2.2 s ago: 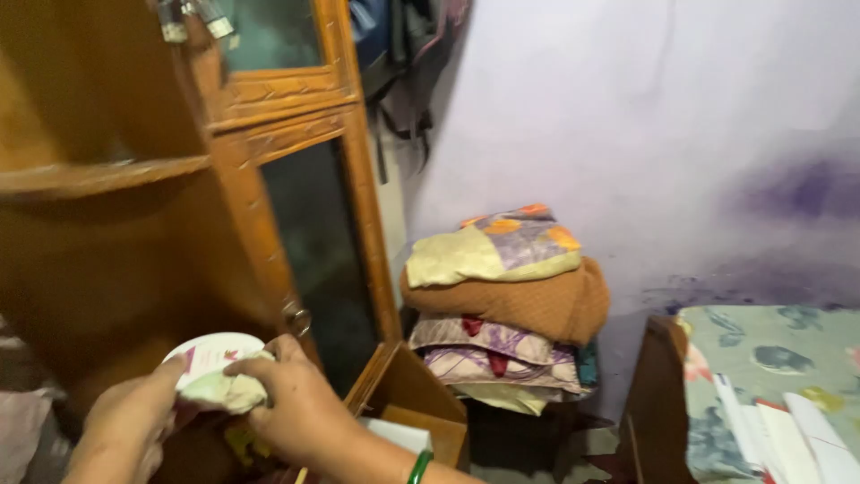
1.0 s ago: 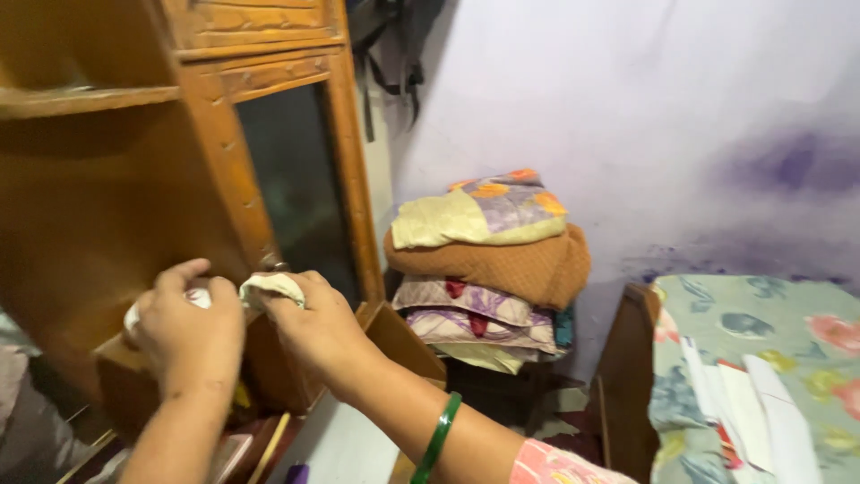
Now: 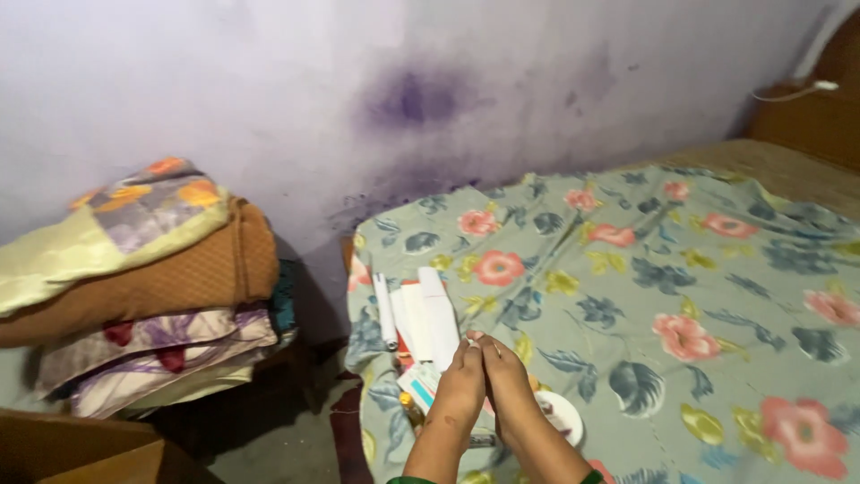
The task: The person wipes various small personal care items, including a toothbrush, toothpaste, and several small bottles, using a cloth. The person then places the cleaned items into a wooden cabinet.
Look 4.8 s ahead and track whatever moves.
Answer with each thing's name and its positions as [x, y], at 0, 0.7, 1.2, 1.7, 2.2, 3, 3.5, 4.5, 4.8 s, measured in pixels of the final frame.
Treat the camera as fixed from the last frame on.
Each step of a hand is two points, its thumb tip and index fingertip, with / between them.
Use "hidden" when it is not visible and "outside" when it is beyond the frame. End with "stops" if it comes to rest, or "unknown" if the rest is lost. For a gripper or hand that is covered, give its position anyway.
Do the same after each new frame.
pale green wiping cloth: [473, 346] [490, 358] [501, 366] [363, 333] [327, 327] [205, 340] outside outside outside
round white Dove cream jar: [556, 419] [539, 414] [496, 363] [347, 345] [270, 364] [167, 379] outside outside outside
left hand: [473, 351]/[467, 340] [507, 363]/[506, 358] [483, 365]/[475, 355] [337, 327]/[346, 318] [221, 347]/[239, 334] [94, 365]/[132, 353] outside outside unknown
right hand: [485, 341]/[467, 337] [524, 429]/[545, 399] [482, 386]/[507, 344] [361, 350]/[347, 304] [316, 311]/[298, 329] [164, 335]/[157, 344] outside outside outside

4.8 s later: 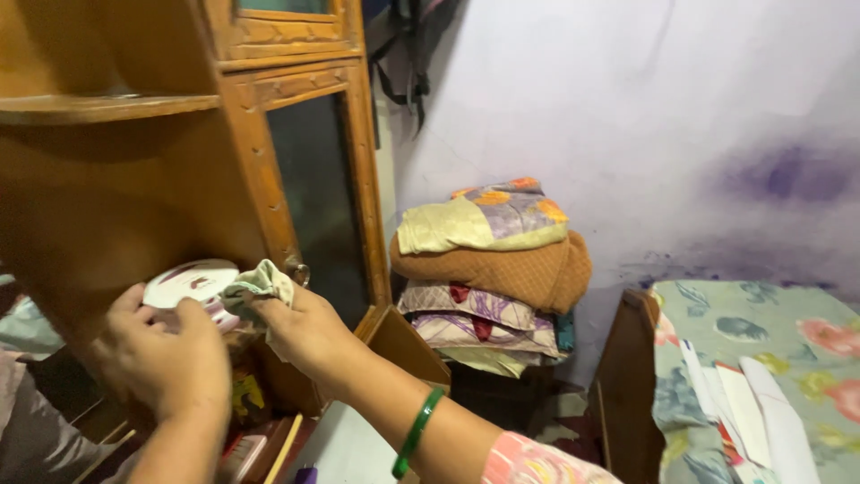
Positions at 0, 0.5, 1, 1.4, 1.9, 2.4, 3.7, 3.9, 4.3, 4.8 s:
pale green wiping cloth: [259, 286] [561, 350] outside outside [806, 473] [698, 402] [252, 306] [218, 298] [217, 298] [202, 294]
round white Dove cream jar: [191, 286] [164, 308] stops
white and purple toothbrush: outside outside outside outside outside [799, 433] [211, 227] [195, 228] [186, 235] [183, 232]
left hand: [179, 301]/[133, 287] [532, 354]/[525, 338] [772, 468]/[757, 444] [770, 483]/[776, 467] [780, 463]/[768, 457] [654, 361]/[659, 366] [215, 231]/[215, 226] [204, 229]/[192, 239] [192, 242]/[180, 238] [173, 246]/[148, 263]
right hand: [253, 299]/[240, 299] [565, 357]/[545, 350] outside outside [796, 479]/[785, 462] [689, 415]/[684, 380] [277, 339]/[260, 297] [232, 338]/[216, 291] [225, 330]/[224, 290] [213, 329]/[212, 289]

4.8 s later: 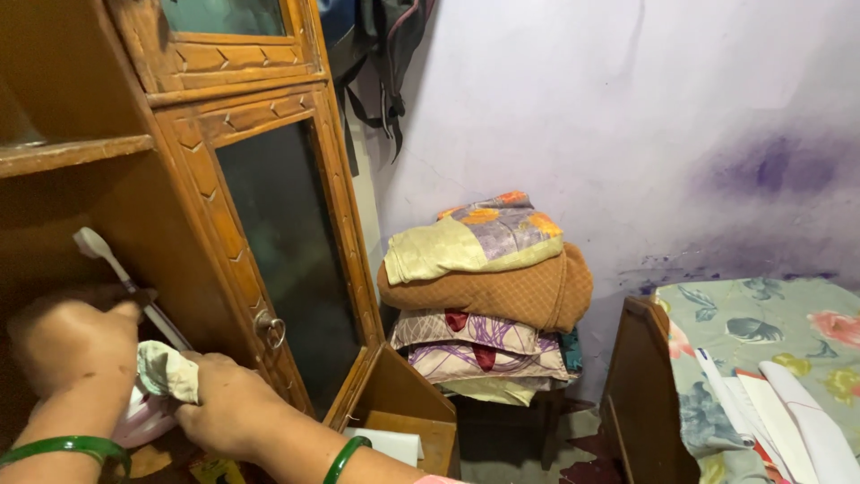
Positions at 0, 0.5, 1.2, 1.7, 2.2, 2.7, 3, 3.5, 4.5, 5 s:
pale green wiping cloth: [167, 371] [173, 370] [180, 361] [171, 326] [98, 305] [112, 304] [116, 305] [104, 305] [108, 322] [276, 312]
white and purple toothbrush: [138, 294] [130, 294] [197, 337] [207, 302] [99, 270] [80, 254] [83, 248] hidden hidden hidden
left hand: [129, 311]/[99, 334] [118, 316]/[95, 335] [119, 328]/[109, 350] [145, 347]/[145, 324] [109, 336]/[87, 335] [74, 299]/[61, 305] [64, 287]/[48, 300] [62, 301]/[28, 315] [76, 329]/[62, 318] [240, 320]/[237, 324]
right hand: [183, 414]/[179, 362] [186, 408]/[181, 366] [197, 394]/[206, 346] [179, 355]/[188, 353] [121, 329]/[117, 300] [136, 340]/[134, 327] [138, 337]/[130, 327] [115, 328]/[116, 313] [139, 354]/[124, 324] [288, 349]/[271, 308]

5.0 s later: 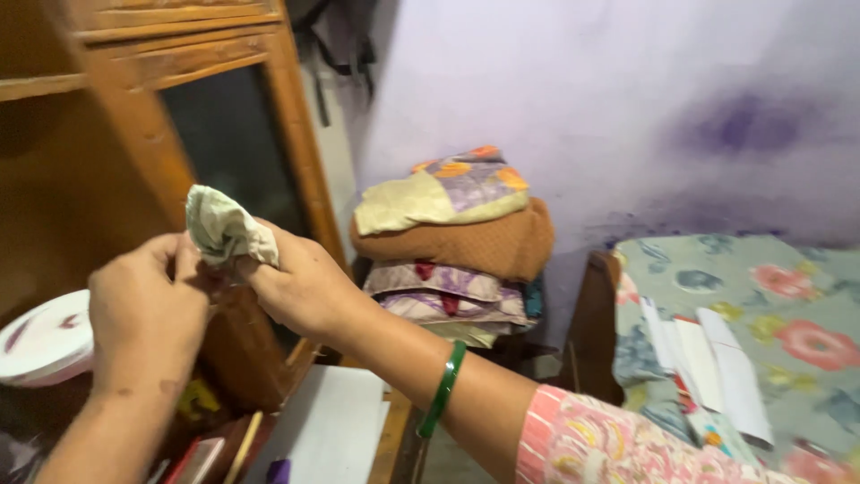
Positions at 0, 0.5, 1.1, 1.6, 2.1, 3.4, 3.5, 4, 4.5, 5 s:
pale green wiping cloth: [228, 230] [579, 299] [748, 444] [708, 455] [789, 468] [769, 451] [744, 439] [744, 468] [782, 426] outside
white and blue toothpaste box: hidden [723, 462] [723, 462] [727, 439] [795, 461] outside outside outside [851, 430] outside
left hand: [196, 239]/[196, 245] [545, 301]/[533, 309] [648, 445]/[645, 428] [674, 459]/[660, 431] [739, 440]/[706, 409] [726, 432]/[715, 425] [727, 429]/[721, 424] [703, 448]/[693, 432] [732, 397]/[736, 393] [730, 457]/[739, 459]
right hand: [239, 263]/[225, 228] [572, 318]/[555, 314] [751, 463]/[748, 444] outside/[726, 451] outside/[750, 467] [774, 452]/[743, 440] [753, 456]/[728, 438] [748, 479]/[724, 483] [787, 438]/[753, 431] outside

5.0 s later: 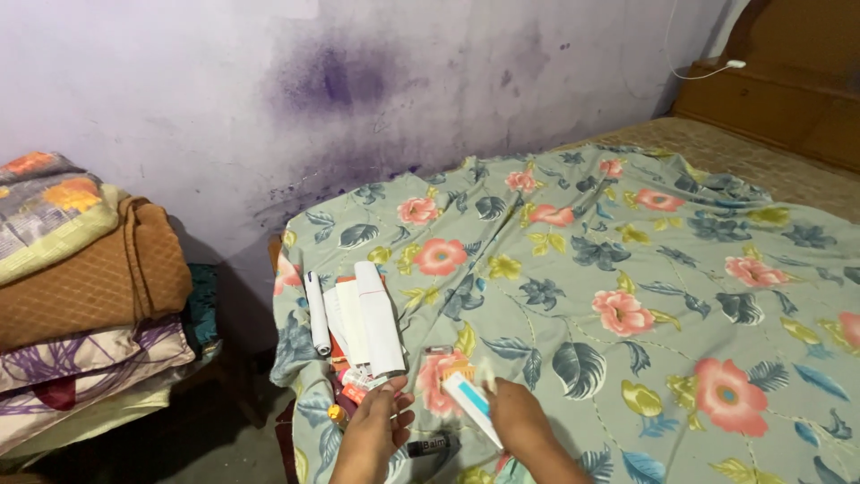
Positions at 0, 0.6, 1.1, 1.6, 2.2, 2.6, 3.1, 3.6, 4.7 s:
pale green wiping cloth: [485, 380] [429, 453] [404, 387] [406, 367] [429, 394] [410, 379] [422, 378] [513, 475] [450, 381]
white and blue toothpaste box: [473, 406] [526, 432] stops
small black tube: [429, 445] hidden hidden hidden [415, 408] [390, 399] [399, 398] hidden hidden
left hand: [388, 389]/[404, 382] [348, 395]/[369, 390] [377, 384]/[386, 369] [385, 383]/[378, 373] [415, 416]/[411, 415] [390, 402]/[384, 396] [413, 392]/[398, 385] [464, 442]/[456, 426] [409, 443]/[419, 431]
right hand: [484, 387]/[487, 395] [439, 466]/[426, 442] [396, 390]/[383, 389] [403, 372]/[386, 369] [436, 363]/[424, 361] [397, 379]/[384, 379] [424, 371]/[409, 398] [496, 440]/[482, 412] [433, 396]/[452, 367]

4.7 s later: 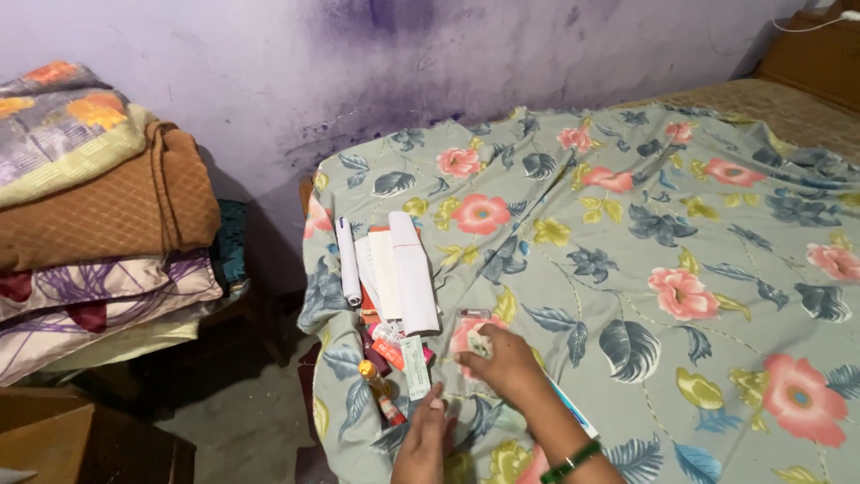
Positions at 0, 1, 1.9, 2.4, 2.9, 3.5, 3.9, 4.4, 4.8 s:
pale green wiping cloth: [478, 346] hidden hidden [435, 361] [454, 443] [475, 430] [513, 423] [387, 382] [424, 385]
orange hair claw clip: [492, 344] [434, 388] [497, 402] [531, 410] stops
flat pale green packet: [415, 366] [415, 366] [415, 366] [418, 360] [430, 362] [446, 434] [461, 426] [476, 435] [489, 444]
small bottle with gold cap: [374, 380] [374, 380] [374, 380] [374, 380] [374, 380] [374, 380] [374, 380] [362, 373] [393, 367]
left hand: [430, 402]/[439, 391] [448, 408]/[433, 391] [420, 403]/[415, 378] [415, 402]/[411, 375] [419, 408]/[411, 382] [427, 402]/[428, 393] [442, 413]/[438, 400] [366, 399]/[358, 373] [400, 399]/[376, 363]
right hand: [460, 359]/[481, 331] [444, 356]/[439, 365] [503, 373]/[514, 351] [420, 365]/[433, 353] [416, 383]/[434, 367] [434, 420]/[443, 395] [503, 444]/[500, 438] [377, 383]/[369, 349] [396, 372]/[396, 348]

